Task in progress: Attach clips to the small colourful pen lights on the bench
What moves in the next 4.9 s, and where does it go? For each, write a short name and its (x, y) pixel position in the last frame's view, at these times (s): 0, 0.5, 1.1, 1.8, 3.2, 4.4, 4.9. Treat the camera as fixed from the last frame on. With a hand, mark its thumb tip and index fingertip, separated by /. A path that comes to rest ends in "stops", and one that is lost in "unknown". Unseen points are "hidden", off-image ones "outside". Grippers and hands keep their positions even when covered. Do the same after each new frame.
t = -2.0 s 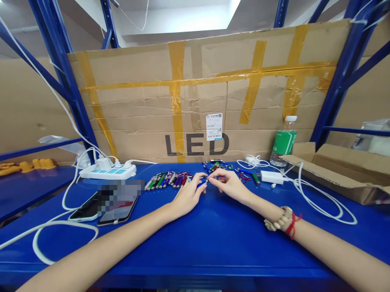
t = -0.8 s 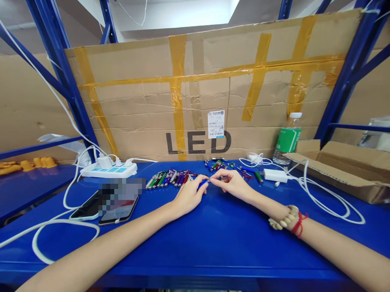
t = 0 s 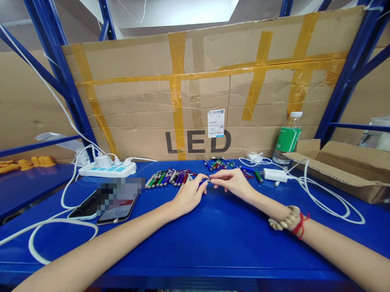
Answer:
left hand: (207, 182)/(210, 181) (205, 181)/(210, 183) (207, 183)/(209, 191) (207, 184)/(208, 195) (209, 188)/(213, 186) (208, 185)/(212, 181) (209, 186)/(213, 182)
right hand: (210, 182)/(208, 178) (211, 183)/(208, 178) (211, 185)/(207, 181) (211, 186)/(208, 183) (210, 185)/(208, 183) (210, 185)/(212, 183) (211, 186)/(212, 185)

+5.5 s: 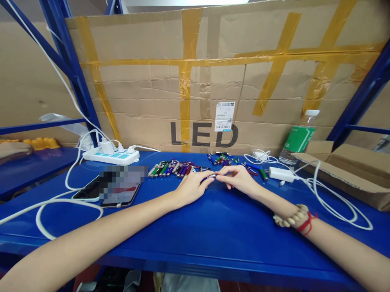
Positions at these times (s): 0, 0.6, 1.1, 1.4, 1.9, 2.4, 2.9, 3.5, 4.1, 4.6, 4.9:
left hand: (213, 178)/(218, 174) (214, 178)/(220, 175) (214, 180)/(217, 185) (214, 182)/(219, 185) (213, 182)/(219, 179) (213, 180)/(218, 176) (214, 179)/(217, 177) (215, 181)/(218, 179) stops
right hand: (215, 179)/(217, 178) (216, 179)/(218, 179) (218, 183)/(220, 181) (219, 184)/(222, 184) (217, 184)/(223, 183) (215, 175)/(220, 178) (228, 165)/(229, 168) (226, 172)/(223, 169) (221, 176)/(216, 174) (221, 176)/(216, 175) (218, 177)/(216, 176)

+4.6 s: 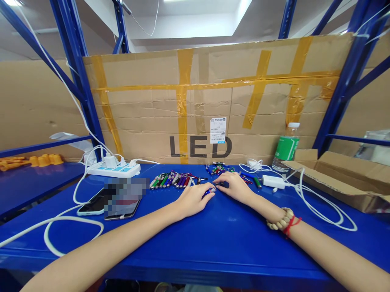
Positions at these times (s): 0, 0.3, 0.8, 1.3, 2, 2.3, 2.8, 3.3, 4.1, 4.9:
left hand: (214, 193)/(217, 190) (214, 192)/(217, 188) (212, 190)/(217, 188) (211, 190)/(216, 188) (213, 188)/(218, 184) (212, 187)/(218, 185) (211, 187)/(216, 185) (209, 189)/(214, 188) (209, 187)/(210, 184) (209, 190)/(211, 186)
right hand: (218, 185)/(214, 185) (215, 187)/(213, 186) (215, 187)/(213, 187) (215, 188)/(213, 188) (215, 188)/(212, 188) (216, 190)/(213, 190) (211, 195)/(211, 196) (209, 191)/(212, 194) (209, 188)/(207, 187) (210, 185)/(208, 184)

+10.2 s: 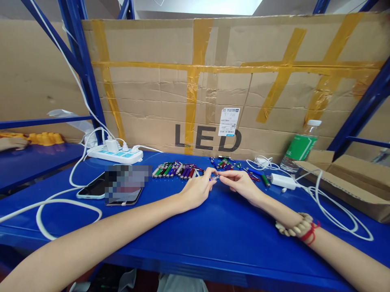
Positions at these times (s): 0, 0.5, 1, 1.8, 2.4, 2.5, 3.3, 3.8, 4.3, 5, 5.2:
blue pen light: (212, 179) (213, 178) (214, 180) (210, 178) (211, 174) (210, 175) (217, 182) (220, 186) (215, 180) stops
small metal clip ring: (217, 176) (217, 176) (217, 175) (216, 174) (216, 174) (216, 174) (226, 177) (226, 186) (227, 173) hidden hidden
left hand: (214, 181)/(217, 175) (214, 180)/(219, 175) (213, 179)/(222, 177) (214, 178)/(216, 171) (213, 175)/(215, 174) (213, 175)/(215, 174) (217, 184)/(220, 180) (220, 189)/(222, 182) (218, 182)/(221, 175) stops
right hand: (219, 178)/(213, 174) (218, 178)/(213, 174) (218, 179)/(215, 186) (217, 175)/(211, 174) (217, 177)/(213, 179) (217, 177)/(214, 181) (226, 173)/(231, 184) (224, 178)/(233, 189) (226, 170)/(230, 181) (222, 174)/(222, 182) (222, 174)/(222, 183)

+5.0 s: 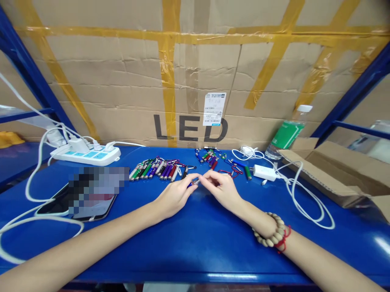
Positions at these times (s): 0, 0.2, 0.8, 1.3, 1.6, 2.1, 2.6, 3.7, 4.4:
left hand: (195, 185)/(200, 178) (194, 185)/(200, 178) (194, 186)/(200, 176) (196, 187)/(202, 177) (196, 188)/(201, 175) (195, 187)/(199, 174) (194, 185)/(201, 177) (194, 185)/(199, 182) (194, 191)/(199, 192)
right hand: (199, 178)/(201, 184) (200, 178)/(200, 185) (200, 177)/(200, 184) (200, 179)/(201, 182) (201, 178)/(200, 180) (201, 177)/(199, 179) (200, 180)/(200, 182) (201, 182)/(198, 180) (199, 190)/(201, 193)

